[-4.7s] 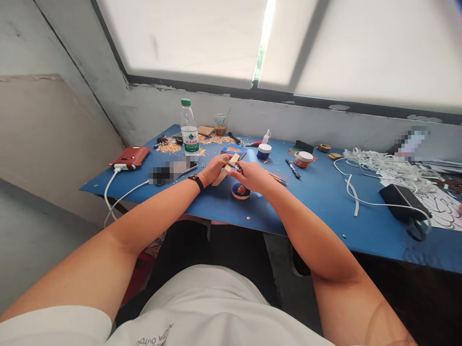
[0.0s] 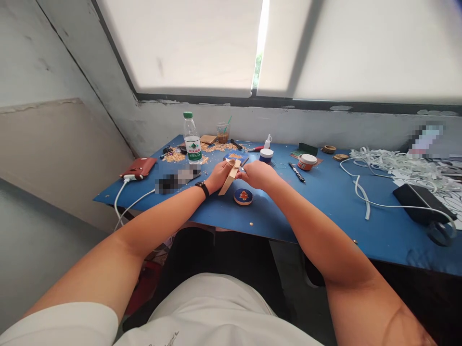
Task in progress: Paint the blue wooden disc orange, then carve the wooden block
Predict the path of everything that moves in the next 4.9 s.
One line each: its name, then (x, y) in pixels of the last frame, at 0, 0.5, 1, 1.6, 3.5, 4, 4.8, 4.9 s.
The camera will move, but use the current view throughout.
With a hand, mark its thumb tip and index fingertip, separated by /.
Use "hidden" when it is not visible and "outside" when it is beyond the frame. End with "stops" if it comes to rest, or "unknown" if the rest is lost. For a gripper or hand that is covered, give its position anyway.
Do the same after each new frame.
small carving knife: (240, 169) (241, 166) (241, 168) (240, 169) (240, 175) (238, 178) stops
right hand: (236, 173)/(246, 177) (237, 172)/(244, 172) (237, 172)/(246, 175) (238, 171)/(246, 178) (235, 185)/(240, 185) (231, 187)/(238, 185) stops

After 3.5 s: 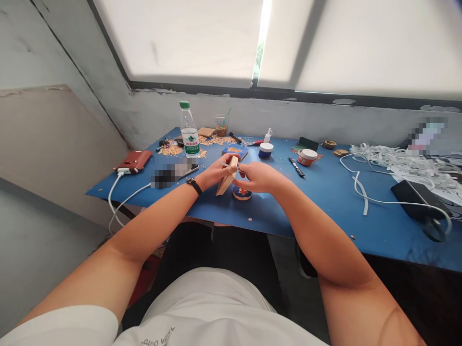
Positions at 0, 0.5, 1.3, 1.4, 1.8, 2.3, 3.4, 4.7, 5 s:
right hand: (233, 180)/(239, 180) (229, 182)/(236, 180) (228, 182)/(236, 181) (228, 181)/(236, 181) (228, 181)/(236, 180) (227, 179)/(235, 179) (232, 174)/(241, 173) (232, 170)/(241, 171) (230, 175)/(239, 177)

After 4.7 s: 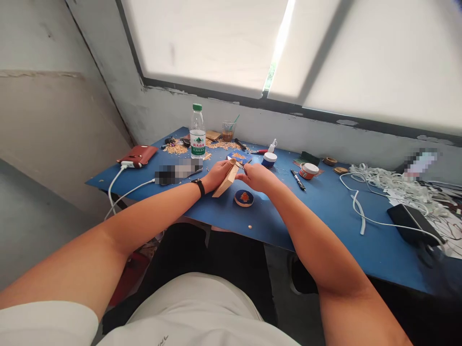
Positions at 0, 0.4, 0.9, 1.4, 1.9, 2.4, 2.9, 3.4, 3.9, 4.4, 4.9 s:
light wooden block: (227, 180) (228, 179) (227, 181) (228, 177) (228, 177) (228, 177) (229, 178) (227, 176) (218, 174) (225, 180) (225, 178)
small carving knife: (241, 167) (243, 171) (233, 176) (229, 176) (229, 176) (228, 176) (231, 175) (231, 173) (246, 165) (224, 177) (229, 175)
left hand: (239, 155)/(231, 171) (234, 152)/(236, 173) (237, 185)/(239, 166) (243, 184)/(230, 186) (231, 182)/(222, 190) (228, 182)/(224, 186) (228, 182)/(223, 186) (228, 180)/(223, 185) (217, 181)/(213, 189) (225, 184)/(221, 183) (225, 183)/(221, 183)
right hand: (236, 175)/(244, 177) (234, 180)/(242, 183) (226, 190)/(235, 186) (227, 194)/(234, 186) (231, 189)/(235, 185) (234, 181)/(238, 182) (235, 178)/(239, 180) (234, 176)/(239, 178) (247, 165)/(256, 168) (229, 180)/(233, 184) (231, 177)/(238, 180)

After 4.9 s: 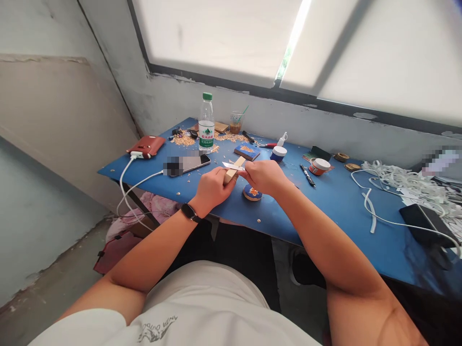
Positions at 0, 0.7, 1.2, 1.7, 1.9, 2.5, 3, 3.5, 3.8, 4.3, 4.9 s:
light wooden block: (233, 171) (227, 172) (233, 179) (233, 177) (232, 177) (231, 177) (223, 176) (229, 180) (229, 179) (218, 177) (224, 175)
small carving knife: (238, 168) (272, 156) (234, 176) (236, 174) (236, 173) (239, 173) (273, 154) (232, 176) (234, 175) (288, 149) (231, 168)
left hand: (233, 176)/(229, 176) (224, 180)/(224, 177) (233, 183)/(230, 181) (233, 182)/(231, 179) (233, 182)/(230, 178) (232, 181)/(231, 177) (223, 181)/(221, 179) (230, 185)/(228, 181) (229, 183)/(227, 181) (215, 178)/(212, 181) (227, 180)/(231, 163)
right hand: (241, 170)/(247, 174) (269, 155)/(271, 163) (236, 178)/(244, 187) (240, 175)/(246, 180) (240, 175)/(246, 181) (242, 175)/(249, 181) (276, 155)/(278, 167) (234, 178)/(242, 188) (238, 177)/(245, 184) (286, 153)/(287, 163) (231, 172)/(237, 180)

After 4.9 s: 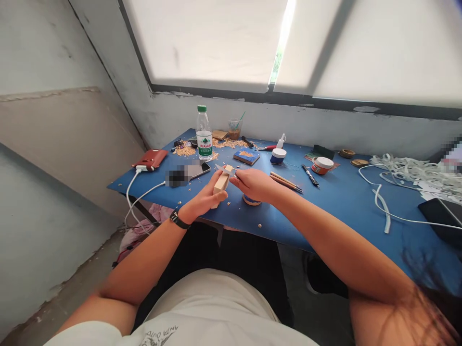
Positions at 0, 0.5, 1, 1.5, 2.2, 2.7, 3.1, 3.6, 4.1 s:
light wooden block: (222, 182) (226, 190) (221, 201) stops
small carving knife: (229, 174) (234, 183) (231, 191) (232, 185) (229, 187) (231, 191) (232, 186) (235, 190) (235, 184)
left hand: (225, 187)/(229, 170) (228, 178)/(235, 172) (230, 181)/(231, 183) (228, 179)/(228, 185) (229, 178)/(227, 191) (232, 181)/(227, 194) (231, 175)/(227, 193) (226, 179)/(227, 194) (229, 174)/(226, 191)
right hand: (229, 178)/(237, 186) (234, 189)/(243, 192) (231, 195)/(238, 198) (234, 191)/(239, 192) (234, 193)/(237, 196) (234, 196)/(239, 200) (236, 191)/(241, 193) (234, 194)/(239, 199) (234, 188)/(244, 192)

